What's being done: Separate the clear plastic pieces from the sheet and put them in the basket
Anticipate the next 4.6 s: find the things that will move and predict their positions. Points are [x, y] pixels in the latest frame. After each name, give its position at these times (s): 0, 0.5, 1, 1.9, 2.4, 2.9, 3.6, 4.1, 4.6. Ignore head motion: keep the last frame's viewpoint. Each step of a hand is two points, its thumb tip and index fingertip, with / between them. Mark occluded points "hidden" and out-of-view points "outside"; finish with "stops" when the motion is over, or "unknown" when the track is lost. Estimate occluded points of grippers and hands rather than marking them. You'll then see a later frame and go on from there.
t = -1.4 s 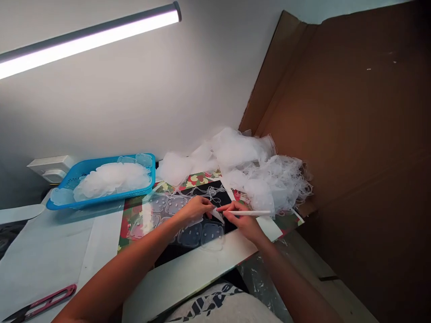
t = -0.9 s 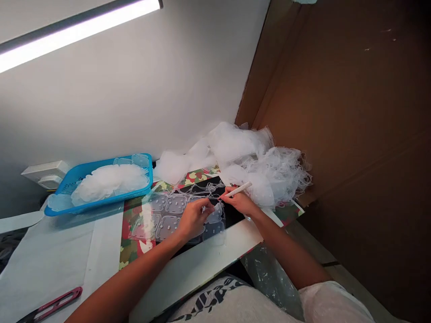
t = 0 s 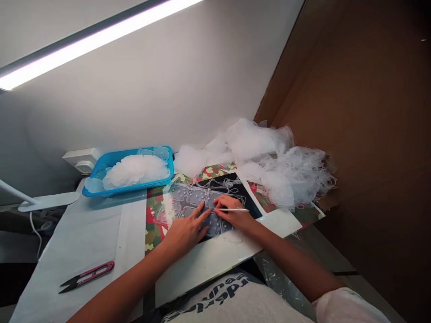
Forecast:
white pen-shaped craft knife: [232, 210] [228, 218] [264, 197] [239, 185] [220, 199] [211, 200] [219, 204] [236, 207] [227, 180]
die-cut clear plastic sheet: [199, 206] [199, 206] [199, 206] [208, 205] [203, 209] [204, 207] [204, 207] [204, 207] [209, 209]
clear dotted plastic piece: [212, 200] [212, 200] [228, 193] [207, 206] hidden hidden hidden hidden hidden
clear dotted plastic piece: [196, 196] [196, 196] [196, 196] [196, 196] [196, 196] [196, 196] [198, 193] [200, 191] [202, 204]
left hand: [206, 226]/[210, 212] [204, 226]/[210, 213] [210, 198]/[209, 206] [211, 202]/[205, 206] [174, 214]/[185, 206] [178, 224]/[193, 208] [175, 226]/[193, 210] [194, 193]/[199, 197] [199, 200]/[200, 200]
right hand: [216, 210]/[219, 213] [214, 211]/[215, 215] [241, 193]/[244, 199] [227, 190]/[231, 194] [206, 200]/[211, 204] [197, 204]/[202, 207] [210, 193]/[209, 197] [214, 200]/[215, 206] [208, 191]/[215, 193]

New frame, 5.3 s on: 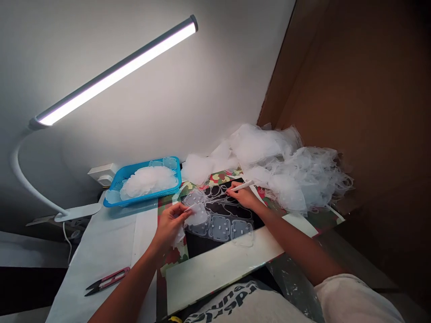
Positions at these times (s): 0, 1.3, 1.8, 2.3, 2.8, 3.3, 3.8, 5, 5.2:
white pen-shaped craft knife: [242, 187] [248, 204] [251, 210] [259, 196] [217, 199] [208, 209] [208, 216] [212, 190] [209, 190]
die-cut clear plastic sheet: [217, 214] [205, 215] [205, 215] [217, 213] [208, 216] [208, 216] [208, 216] [215, 215] [214, 216]
clear dotted plastic piece: [196, 214] [209, 218] [155, 171] hidden hidden hidden hidden hidden hidden
clear dotted plastic piece: [194, 197] [194, 197] [194, 197] [194, 197] [194, 197] [194, 197] [194, 197] [196, 207] [195, 208]
left hand: [193, 210]/[189, 214] [203, 225]/[203, 215] [154, 162]/[151, 166] [199, 240]/[206, 217] [194, 235]/[194, 219] [194, 237]/[196, 224] [193, 236]/[196, 224] [201, 209]/[202, 202] [201, 211]/[202, 205]
right hand: [228, 191]/[232, 194] [224, 208]/[229, 214] [227, 211]/[230, 218] [242, 195]/[244, 199] [203, 202]/[206, 205] [194, 216]/[199, 218] [193, 218]/[195, 222] [193, 202]/[201, 203] [192, 201]/[199, 203]

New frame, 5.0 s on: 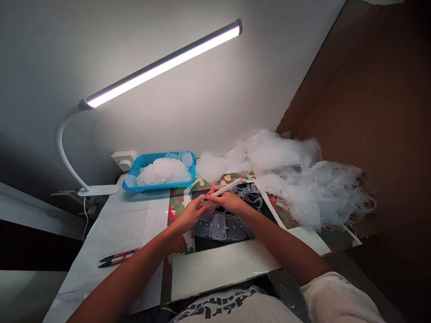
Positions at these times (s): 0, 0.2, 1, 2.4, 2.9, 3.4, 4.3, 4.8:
white pen-shaped craft knife: [226, 188] [223, 189] [231, 174] [270, 189] [275, 198] [266, 220] [289, 215] [288, 224]
die-cut clear plastic sheet: [228, 214] [227, 214] [227, 209] [224, 201] [227, 195] stops
clear dotted plastic piece: [207, 203] [206, 204] [198, 209] hidden hidden hidden hidden hidden
clear dotted plastic piece: [248, 218] [248, 218] [248, 218] [248, 218] [248, 218] [248, 218] [259, 198] [256, 206]
left hand: [213, 205]/[214, 199] [213, 207]/[213, 201] [183, 193]/[202, 191] [197, 195]/[193, 187] [212, 187]/[211, 182] [241, 242]/[243, 225] [233, 241]/[239, 225] [249, 200]/[245, 207]
right hand: [206, 197]/[213, 200] [206, 196]/[212, 200] [214, 176]/[218, 180] [249, 186]/[250, 191] [252, 195]/[251, 199] [248, 222]/[251, 226] [270, 203]/[270, 209] [259, 216]/[261, 222]

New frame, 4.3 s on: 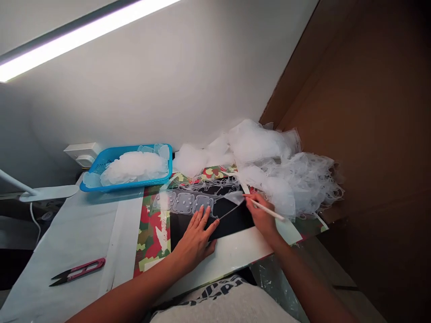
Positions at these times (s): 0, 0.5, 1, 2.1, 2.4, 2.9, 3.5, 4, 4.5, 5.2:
white pen-shaped craft knife: [267, 210] [264, 221] [253, 193] [233, 214] [231, 217] [230, 226] [229, 225] [229, 232] [258, 204] [252, 196]
clear dotted plastic piece: [235, 197] [234, 212] [239, 222] hidden hidden hidden hidden hidden hidden hidden
clear dotted plastic piece: [203, 205] [203, 205] [203, 205] [203, 205] [203, 205] [203, 205] [203, 205] [203, 205] [226, 190] [219, 216]
left hand: [212, 239]/[219, 222] [228, 197]/[225, 204] [228, 208]/[224, 208] [203, 230]/[210, 218] [203, 230]/[210, 218] [200, 230]/[209, 219] [199, 231]/[208, 219] [198, 230]/[208, 219] [197, 231]/[208, 220] [212, 205]/[212, 203]
right hand: [249, 199]/[249, 204] [237, 213]/[239, 220] [233, 200]/[239, 205] [216, 217]/[220, 221] [215, 217]/[216, 221] [218, 212]/[216, 215] [215, 220]/[214, 221] [214, 220]/[210, 220] [240, 195]/[241, 200] [228, 198]/[234, 204]

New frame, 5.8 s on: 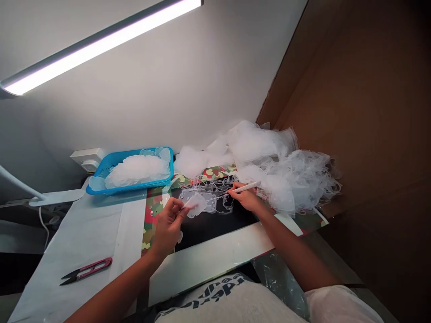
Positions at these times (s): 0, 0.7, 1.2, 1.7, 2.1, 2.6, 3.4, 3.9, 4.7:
white pen-shaped craft knife: [244, 188] [237, 204] [234, 214] [245, 211] [267, 210] [275, 212] [233, 209] [234, 214] [254, 206]
clear dotted plastic piece: [194, 204] [192, 209] [191, 207] [192, 210] [168, 172] hidden hidden hidden hidden
clear dotted plastic piece: [196, 201] [196, 201] [196, 201] [196, 201] [196, 201] [196, 201] [196, 201] [196, 201] [215, 196]
left hand: [189, 208]/[183, 212] [193, 206]/[191, 205] [200, 212]/[198, 205] [201, 218]/[199, 208] [172, 176]/[167, 165] [189, 195]/[191, 191] [206, 227]/[212, 214] [203, 227]/[211, 215] [207, 194]/[209, 199]
right hand: [230, 191]/[234, 195] [214, 209]/[221, 213] [210, 212]/[213, 218] [225, 204]/[227, 210] [239, 206]/[243, 211] [241, 207]/[245, 213] [217, 213]/[220, 216] [217, 213]/[218, 217] [228, 201]/[230, 206]

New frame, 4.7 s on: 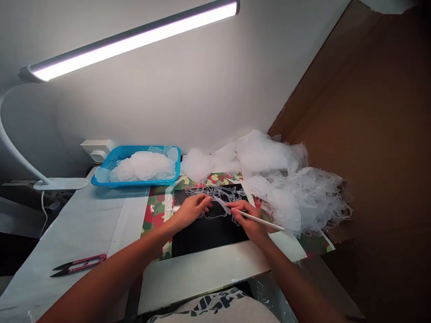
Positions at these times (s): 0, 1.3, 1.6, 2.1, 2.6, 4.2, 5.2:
white pen-shaped craft knife: [260, 221] [239, 200] [216, 214] [211, 220] [214, 224] [287, 208] [344, 182]
die-cut clear plastic sheet: [214, 195] [209, 204] [218, 202] [218, 202] [218, 202] [233, 201] hidden
clear dotted plastic piece: [195, 206] [195, 206] [195, 206] [195, 206] [195, 206] [198, 222] [197, 211]
left hand: [212, 200]/[213, 206] [188, 225]/[194, 216] [190, 230]/[196, 219] [189, 230]/[194, 219] [187, 231]/[196, 219] [195, 217]/[185, 221] [191, 201]/[188, 204]
right hand: [233, 211]/[234, 217] [220, 201]/[224, 206] [201, 217]/[206, 220] [198, 218]/[201, 222] [203, 211]/[201, 216] [256, 194]/[260, 202] [323, 172]/[325, 175]

